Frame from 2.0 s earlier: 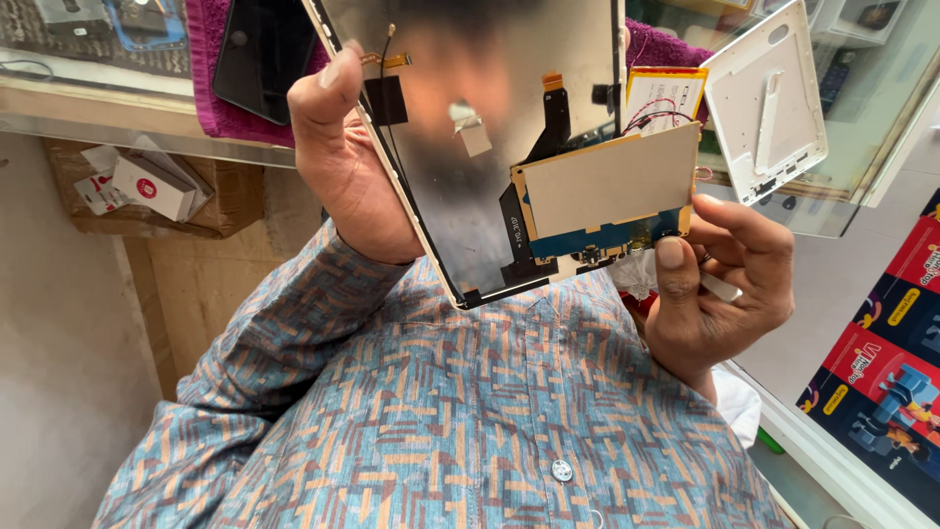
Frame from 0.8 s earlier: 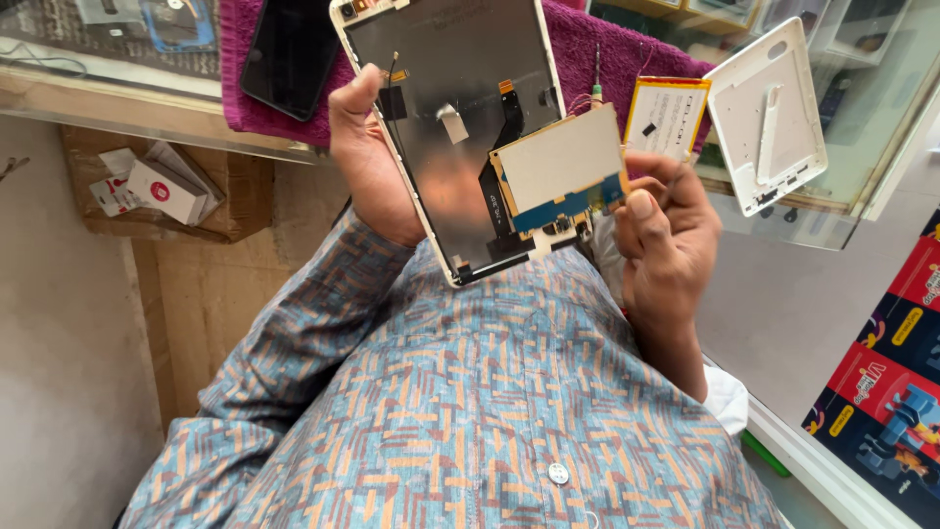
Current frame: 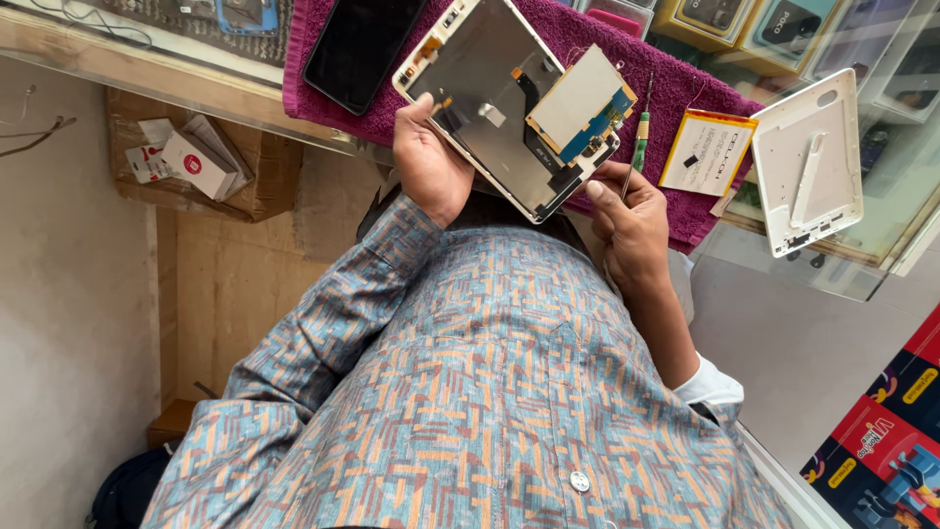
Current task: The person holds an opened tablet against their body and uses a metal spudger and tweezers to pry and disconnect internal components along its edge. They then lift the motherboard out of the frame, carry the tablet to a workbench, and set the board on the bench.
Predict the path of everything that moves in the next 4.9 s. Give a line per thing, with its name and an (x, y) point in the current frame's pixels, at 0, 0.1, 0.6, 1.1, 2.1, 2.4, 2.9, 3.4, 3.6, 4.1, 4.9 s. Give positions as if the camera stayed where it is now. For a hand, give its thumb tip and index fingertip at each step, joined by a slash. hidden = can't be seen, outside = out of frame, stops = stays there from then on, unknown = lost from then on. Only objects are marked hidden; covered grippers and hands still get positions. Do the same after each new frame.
opened white tablet frame with screen: (499, 106) (503, 106) (540, 136) (532, 167) (529, 160) (526, 194) stops
blue motherboard with silver shield: (582, 103) (585, 104) (586, 104) (567, 132) (576, 132) (578, 134) (585, 128) (561, 107) (535, 92) (531, 101) (527, 114)
metal tweezers: (629, 179) (629, 179) (645, 161) (608, 177) (630, 163) (637, 144) hidden hidden hidden hidden hidden
left hand: (418, 77)/(463, 66) (425, 79)/(467, 65) (474, 131)/(491, 112) (464, 159)/(457, 153) (447, 147)/(439, 145) (472, 169)/(473, 163) (583, 165)/(580, 112) (585, 116)/(566, 68) (535, 108)/(538, 85) (533, 105)/(540, 84) (527, 120)/(527, 64)
right hand: (592, 184)/(594, 166) (593, 177)/(596, 160) (613, 150)/(615, 132) (593, 186)/(604, 162) (614, 171)/(625, 165) (638, 151)/(651, 125) (601, 119)/(635, 84) (588, 106)/(603, 67) (596, 90)/(614, 50) (522, 23)/outside (543, 27)/outside

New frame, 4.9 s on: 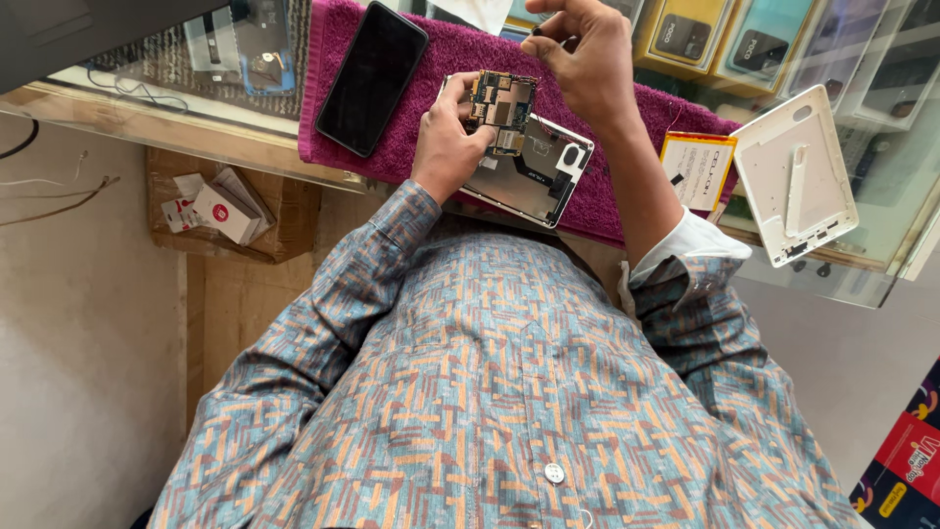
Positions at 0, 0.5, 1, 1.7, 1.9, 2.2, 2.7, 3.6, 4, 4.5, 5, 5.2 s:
blue motherboard with silver shield: (501, 112) (487, 122) (494, 136) (492, 133) (492, 133) (490, 137) (490, 147) (499, 146) (499, 149) (501, 151) (505, 138) (507, 133)
left hand: (499, 114)/(493, 61) (536, 82)/(520, 52) (512, 62)/(507, 77) (501, 52)/(500, 61) (501, 53)/(500, 65) (505, 56)/(501, 67) (505, 65)/(501, 72) (513, 72)/(509, 80) (508, 74)/(504, 82) (508, 69)/(508, 77) (475, 97)/(476, 77) (474, 122)/(473, 103)
right hand: (502, 21)/outside (479, 52)/outside (494, 75)/(498, 55) (508, 94)/(511, 86) (508, 96)/(515, 91) (495, 86)/(500, 72) (503, 107)/(500, 99) (497, 101)/(499, 64) (487, 99)/(484, 96) (485, 103)/(482, 105) (492, 82)/(491, 89) (501, 74)/(496, 83)

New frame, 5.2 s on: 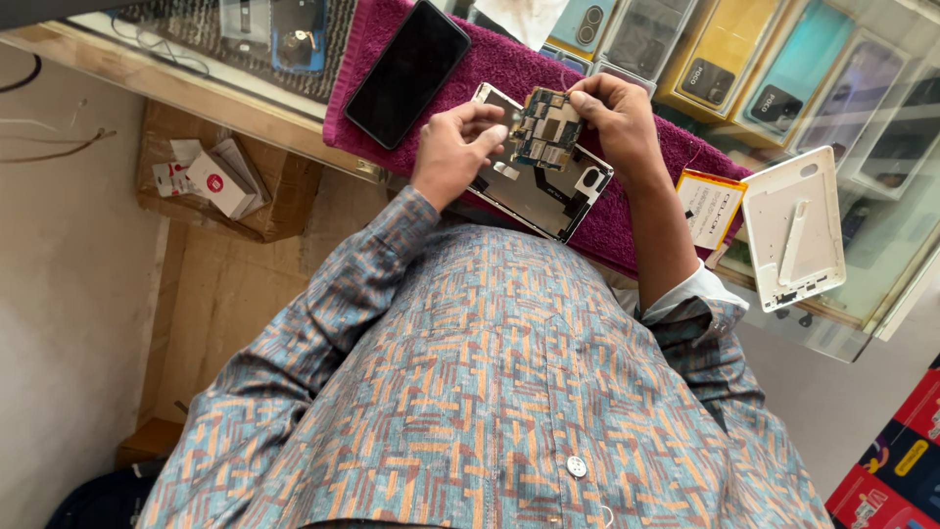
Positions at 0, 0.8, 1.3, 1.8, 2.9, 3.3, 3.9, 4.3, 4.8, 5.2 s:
blue motherboard with silver shield: (546, 128) (561, 112) (594, 130) (584, 150) (596, 161) (587, 163) (577, 173) (576, 172) (578, 167) (579, 159)
left hand: (518, 112)/(517, 94) (567, 119)/(561, 117) (621, 173)/(607, 146) (530, 135)/(534, 127) (549, 172)/(550, 168) (547, 169)/(551, 165) outside (591, 394)/(604, 370) (483, 190)/(449, 135) (490, 159)/(475, 136)
right hand: (554, 66)/(547, 75) (572, 101)/(574, 90) (606, 119)/(592, 120) (602, 133)/(606, 108) (618, 137)/(612, 121) (610, 136)/(607, 119) (594, 165)/(603, 146) (591, 171)/(607, 157) (580, 186)/(615, 160) (583, 184)/(613, 152)

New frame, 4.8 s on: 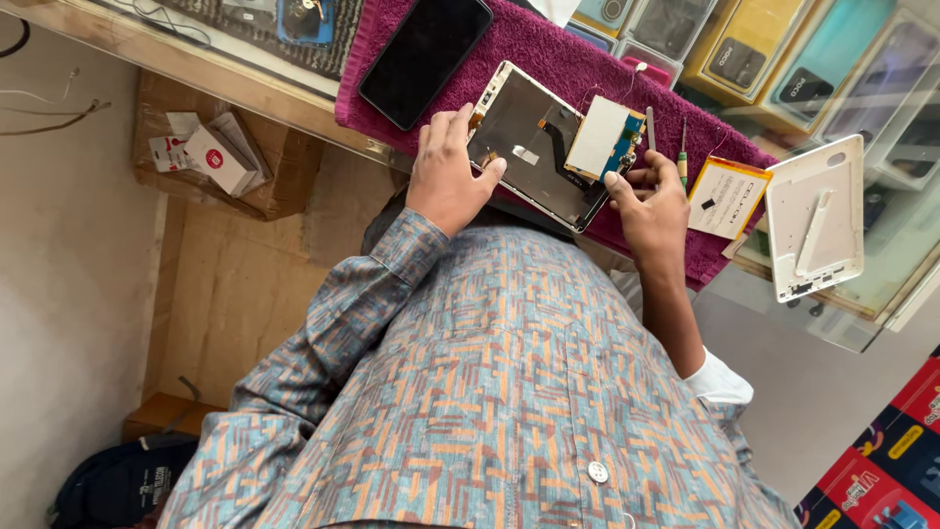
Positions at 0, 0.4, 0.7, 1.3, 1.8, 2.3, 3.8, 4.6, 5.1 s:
opened white tablet frame with screen: (543, 147) (544, 148) (546, 150) (531, 152) (548, 153) (562, 143) (588, 268) outside outside
blue motherboard with silver shield: (605, 143) (608, 134) (609, 136) (592, 137) (609, 138) (623, 131) (659, 307) outside outside
left hand: (503, 161)/(471, 99) (515, 128)/(499, 102) (519, 124)/(520, 94) (500, 121)/(504, 92) (510, 114)/(517, 81) (521, 102)/(534, 63) (595, 248)/(613, 222) outside/(602, 505) outside
right hand: (606, 163)/(644, 138) (610, 161)/(644, 128) (640, 166)/(648, 141) (630, 154)/(633, 150) (664, 99)/(642, 99) (711, 97)/(676, 96) (690, 333)/(713, 330) outside outside

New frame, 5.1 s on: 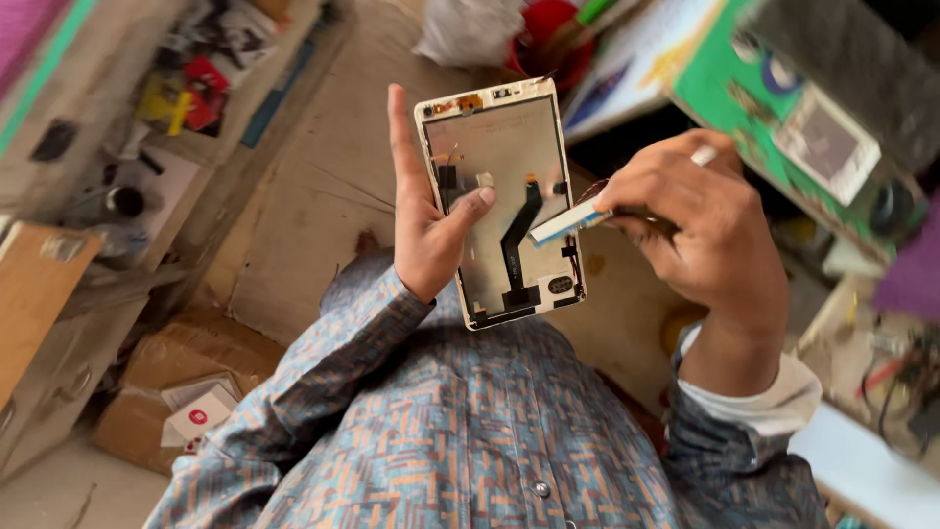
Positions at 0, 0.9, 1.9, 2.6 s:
opened white tablet frame with screen: (499, 203) (626, 275) (815, 314) (871, 354)
blue motherboard with silver shield: (573, 220) (667, 286) (848, 323) (900, 349)
left hand: (488, 195)/(405, 92) (639, 285)/(671, 218) (826, 314)/(849, 266) (881, 347)/(894, 294)
right hand: (606, 221)/(607, 200) (724, 300)/(739, 274) (892, 348)/(895, 333) outside

